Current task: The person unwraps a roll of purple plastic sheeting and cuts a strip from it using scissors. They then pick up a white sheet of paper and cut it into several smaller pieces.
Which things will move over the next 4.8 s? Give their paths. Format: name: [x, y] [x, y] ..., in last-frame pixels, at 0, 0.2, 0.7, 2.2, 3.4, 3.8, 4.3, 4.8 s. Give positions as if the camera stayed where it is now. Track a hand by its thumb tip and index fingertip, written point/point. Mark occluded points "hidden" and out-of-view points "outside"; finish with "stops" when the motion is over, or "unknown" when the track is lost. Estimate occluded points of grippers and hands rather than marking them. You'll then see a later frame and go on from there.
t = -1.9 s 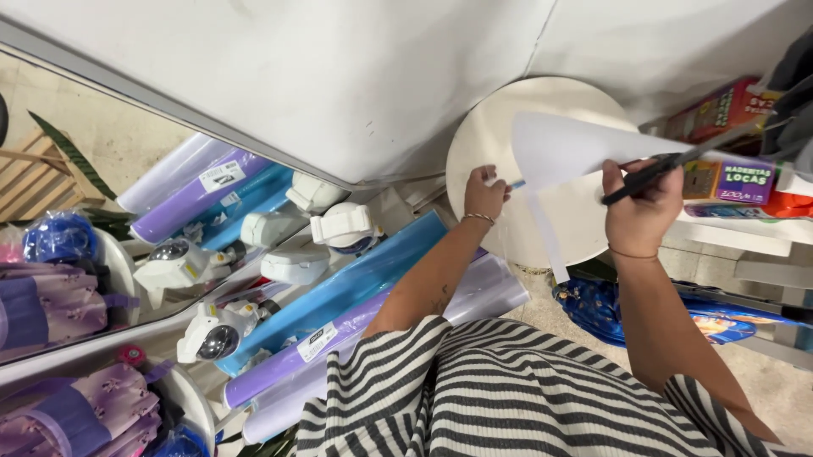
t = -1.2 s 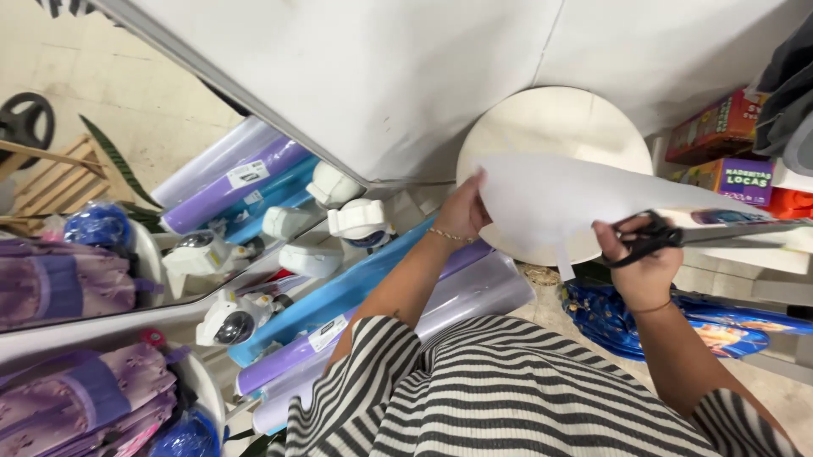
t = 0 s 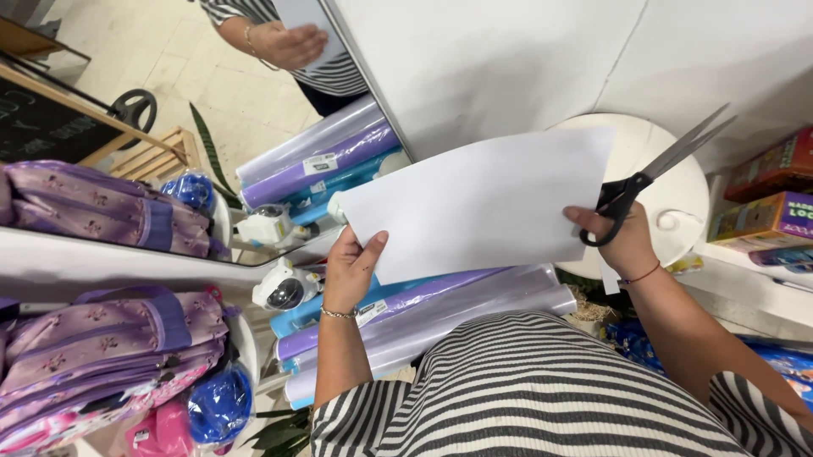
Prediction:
white sheet of paper: [480, 207] [513, 176] [532, 179] [499, 174] [511, 178] [512, 186] [520, 191] [584, 194]
black-handled scissors: [640, 182] [695, 167] [711, 172] [606, 253] [607, 248] [607, 250] [618, 238] [652, 233]
left hand: [381, 234]/[378, 224] [376, 224]/[387, 208] [428, 256]/[444, 230] [519, 223]/[534, 238] [522, 234]/[536, 249] [517, 232]/[529, 249] [530, 240]/[541, 262] [477, 219]/[506, 221]
right hand: [562, 215]/[575, 206] [610, 193]/[626, 181] [624, 194]/[638, 184] [591, 278]/[596, 299] [589, 276]/[594, 306] [585, 278]/[589, 307] [592, 266]/[594, 294] [636, 266]/[633, 284]

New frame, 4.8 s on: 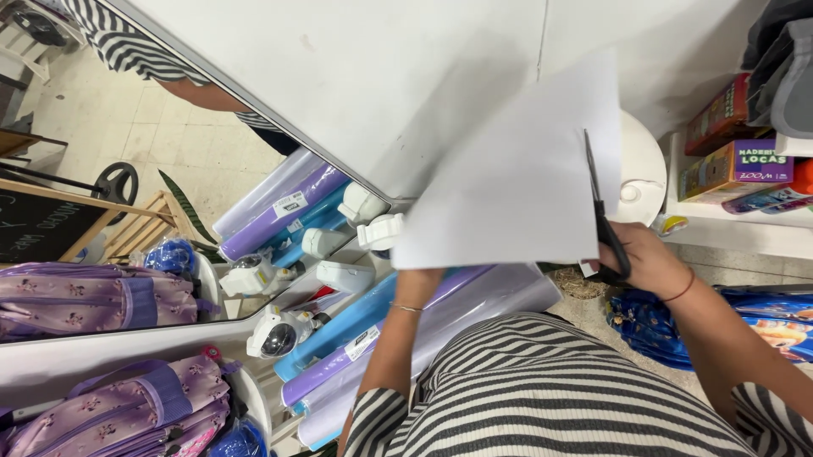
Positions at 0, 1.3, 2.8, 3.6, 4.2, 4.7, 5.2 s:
white sheet of paper: [523, 184] [485, 195] [485, 224] [490, 216] [479, 206] [473, 205] [431, 182]
black-handled scissors: [598, 208] [595, 204] [570, 210] [559, 205] [560, 171] [609, 171] [571, 237]
left hand: [425, 231]/[458, 226] [407, 240]/[409, 221] [428, 247]/[428, 265] [443, 235]/[442, 250] [437, 228]/[436, 239] [449, 250]/[447, 245] [400, 239]/[399, 229]
right hand: [590, 244]/[593, 261] [598, 249]/[595, 258] [571, 243]/[557, 237] [560, 220]/[555, 220] [552, 185]/[559, 207] [556, 213]/[570, 204] [565, 263]/[575, 281]

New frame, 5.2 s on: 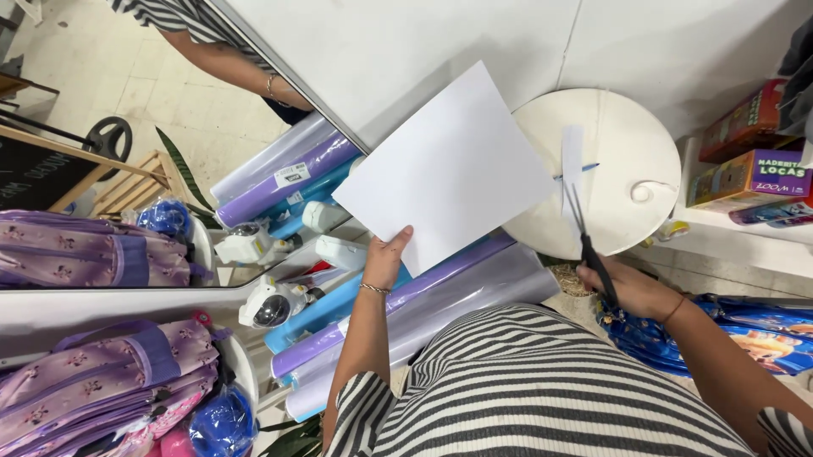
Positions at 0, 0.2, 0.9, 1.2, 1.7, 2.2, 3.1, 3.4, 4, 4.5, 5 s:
white sheet of paper: [447, 171] [453, 174] [457, 174] [454, 171] [457, 170] [462, 171] [481, 190] [489, 195] [502, 208] [510, 217] [513, 212]
black-handled scissors: [586, 241] [567, 242] [564, 234] [565, 233] [569, 233] [571, 230] [576, 228] [579, 227] [582, 221] [587, 214] [581, 200]
left hand: [409, 228]/[408, 217] [416, 225]/[416, 217] [420, 226]/[419, 215] [418, 228]/[417, 216] [421, 222]/[418, 209] [423, 222]/[419, 205] [439, 232]/[438, 223] [447, 238]/[447, 230] [458, 242]/[457, 237] [472, 249]/[470, 247] [478, 244]/[474, 241]
right hand: [578, 268]/[584, 287] [553, 264]/[566, 280] [558, 258]/[572, 278] [559, 259]/[575, 280] [563, 260]/[580, 281] [565, 260]/[589, 285] [563, 255]/[583, 281] [566, 253]/[583, 281] [577, 260]/[583, 268] [588, 245]/[579, 249] [584, 227]/[572, 230]

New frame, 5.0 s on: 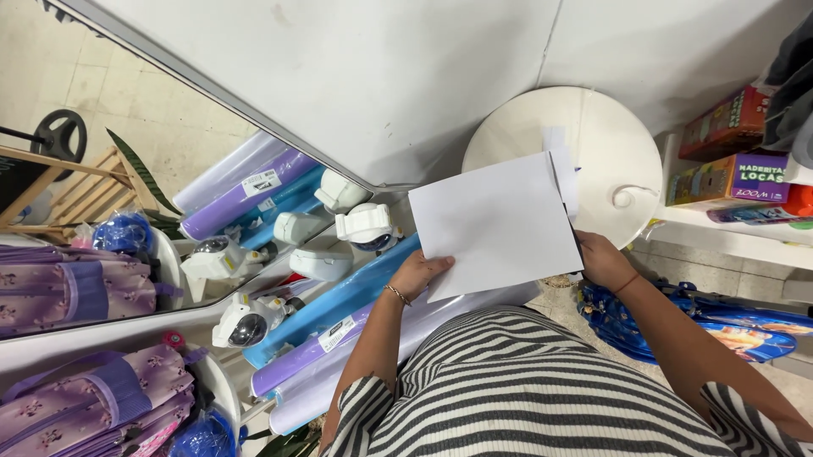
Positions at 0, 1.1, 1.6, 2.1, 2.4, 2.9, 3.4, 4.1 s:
white sheet of paper: [495, 225] [490, 206] [424, 175] [427, 183] [429, 188] [437, 195] [444, 201] [460, 221]
black-handled scissors: [565, 209] [554, 186] [552, 251] [538, 250] [534, 251] [535, 255] [537, 250] [538, 230]
left hand: [460, 260]/[456, 256] [457, 238]/[451, 233] [396, 231]/[393, 214] [400, 242]/[397, 224] [401, 243]/[399, 227] [407, 247]/[405, 231] [414, 251]/[413, 241] [430, 264]/[430, 254]
right hand: [568, 239]/[556, 240] [547, 239]/[558, 214] [554, 286]/[552, 295] [538, 286]/[540, 286] [531, 284]/[551, 303] [531, 286]/[553, 311] [533, 283]/[552, 308] [531, 275]/[546, 286]

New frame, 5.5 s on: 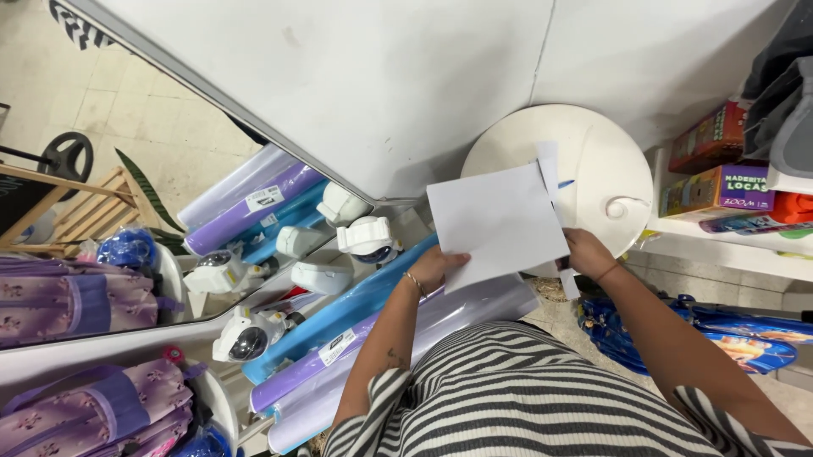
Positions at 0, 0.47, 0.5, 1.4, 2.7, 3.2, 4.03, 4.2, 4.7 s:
white sheet of paper: [497, 225] [478, 206] [474, 201] [455, 199] [465, 206] [474, 221] [501, 239] [498, 236] [503, 229]
black-handled scissors: [558, 235] [573, 209] [577, 218] [549, 267] [552, 264] [551, 253] [559, 230] [552, 230] [550, 217]
left hand: [475, 257]/[472, 247] [458, 234]/[453, 230] [455, 232]/[449, 229] [443, 242]/[441, 236] [450, 246]/[449, 236] [459, 260]/[459, 254] [481, 268]/[480, 265] [479, 266]/[478, 262] [485, 256]/[481, 253]
right hand: [553, 240]/[551, 244] [565, 231]/[569, 263] [570, 238]/[574, 271] [544, 298]/[567, 315] [542, 291]/[566, 318] [543, 287]/[559, 310] [559, 257]/[549, 262] [555, 261]/[548, 261] [553, 245]/[547, 245]

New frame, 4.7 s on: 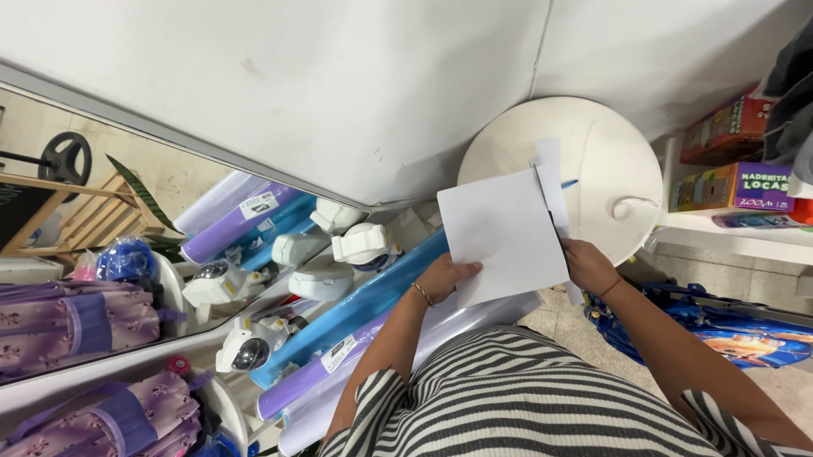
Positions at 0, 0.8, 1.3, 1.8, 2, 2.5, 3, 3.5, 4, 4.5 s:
white sheet of paper: [503, 235] [444, 200] [444, 212] [446, 225] [449, 229] [465, 240] [481, 256] [502, 256] [512, 235] [496, 221]
black-handled scissors: [553, 218] [566, 251] [533, 281] [531, 287] [530, 286] [530, 278] [537, 264] [551, 251] [556, 223] [548, 214]
left hand: [484, 264]/[481, 259] [437, 232]/[435, 231] [440, 254]/[438, 240] [443, 264]/[443, 252] [444, 265]/[445, 255] [456, 277]/[457, 269] [472, 289]/[471, 284] [491, 289]/[489, 282] [505, 264]/[502, 255] [476, 250]/[474, 245]
right hand: [556, 249]/[550, 248] [561, 279]/[563, 303] [532, 316]/[555, 325] [526, 320]/[552, 343] [521, 315]/[545, 338] [522, 312]/[542, 334] [537, 308]/[541, 314] [555, 286]/[545, 284] [549, 280]/[551, 259] [539, 266]/[551, 243]

